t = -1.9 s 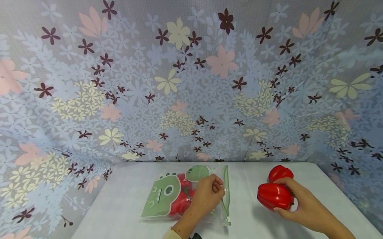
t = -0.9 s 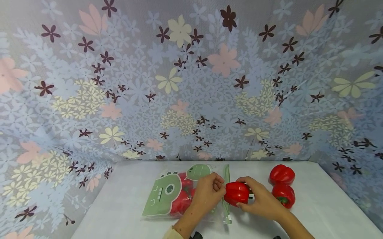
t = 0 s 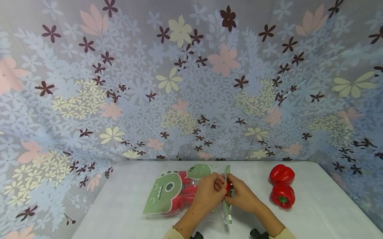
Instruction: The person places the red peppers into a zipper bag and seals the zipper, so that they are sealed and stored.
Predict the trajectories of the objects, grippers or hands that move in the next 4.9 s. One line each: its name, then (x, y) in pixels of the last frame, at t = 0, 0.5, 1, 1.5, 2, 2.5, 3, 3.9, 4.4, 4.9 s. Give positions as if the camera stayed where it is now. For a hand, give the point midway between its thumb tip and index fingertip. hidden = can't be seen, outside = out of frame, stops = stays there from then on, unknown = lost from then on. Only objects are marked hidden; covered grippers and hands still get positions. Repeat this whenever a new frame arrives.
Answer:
right hand: (226, 188) (221, 184) (219, 181) (224, 185) (227, 182) (239, 179) (259, 169) (289, 163) (288, 167) (287, 169)

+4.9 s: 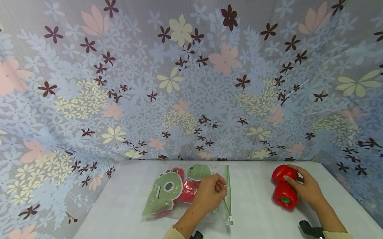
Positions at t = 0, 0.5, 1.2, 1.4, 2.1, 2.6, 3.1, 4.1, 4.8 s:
red bell pepper: (284, 175) (284, 175) (272, 170) (265, 171) (244, 178) (233, 185) (228, 188) hidden hidden
right hand: (290, 169) (291, 169) (278, 165) (272, 165) (250, 172) (238, 179) (233, 185) (228, 187) (224, 191)

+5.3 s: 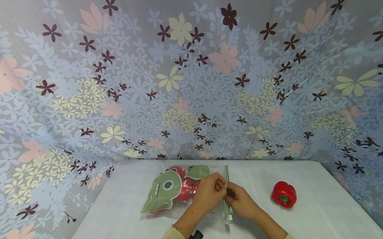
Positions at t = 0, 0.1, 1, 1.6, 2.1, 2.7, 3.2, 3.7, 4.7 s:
red bell pepper: (284, 195) (284, 195) (284, 195) (284, 195) (284, 193) (284, 192) (284, 192) (279, 191) (253, 193)
right hand: (225, 191) (226, 191) (247, 192) (268, 188) (277, 187) (279, 188) (285, 191) (280, 190) (252, 190)

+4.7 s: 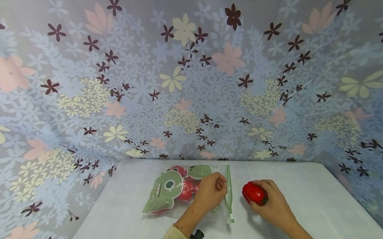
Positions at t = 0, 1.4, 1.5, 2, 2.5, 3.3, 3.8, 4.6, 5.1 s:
red bell pepper: (255, 194) (227, 194) (226, 194) (223, 195) (222, 200) (221, 200) (221, 202) (219, 203) (217, 204)
right hand: (255, 191) (231, 190) (231, 191) (230, 192) (229, 196) (228, 195) (227, 197) stops

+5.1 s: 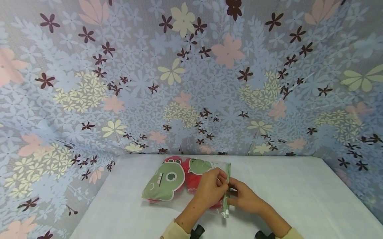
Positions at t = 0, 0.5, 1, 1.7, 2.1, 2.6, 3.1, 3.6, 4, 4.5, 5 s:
red bell pepper: (217, 197) (215, 197) (207, 197) (206, 195) (207, 194) (206, 194) (206, 192) (206, 191) (207, 189) stops
left hand: (231, 179) (231, 179) (231, 179) (228, 176) (227, 174) (227, 173) (231, 177) (236, 182) (237, 193) (240, 207) (236, 200)
right hand: (225, 191) (225, 195) (224, 197) (233, 189) (235, 192) (235, 198) (235, 205) (234, 198) (234, 194) stops

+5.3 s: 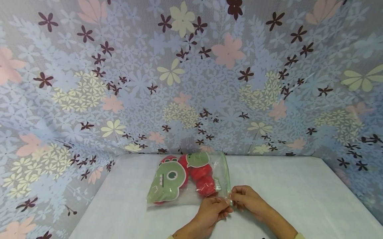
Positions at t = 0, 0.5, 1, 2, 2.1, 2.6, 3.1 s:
clear zipper bag with green dinosaur print: (190, 179) (190, 179) (191, 179) (197, 180) (197, 180) (201, 178) (202, 178)
red bell pepper: (206, 187) (207, 186) (207, 186) (213, 188) (213, 187) (216, 186) (218, 186)
left hand: (234, 201) (236, 203) (235, 204) (240, 209) (240, 209) (242, 207) (246, 207)
right hand: (235, 197) (237, 204) (236, 195) (236, 164) (236, 162) (239, 154) (241, 153)

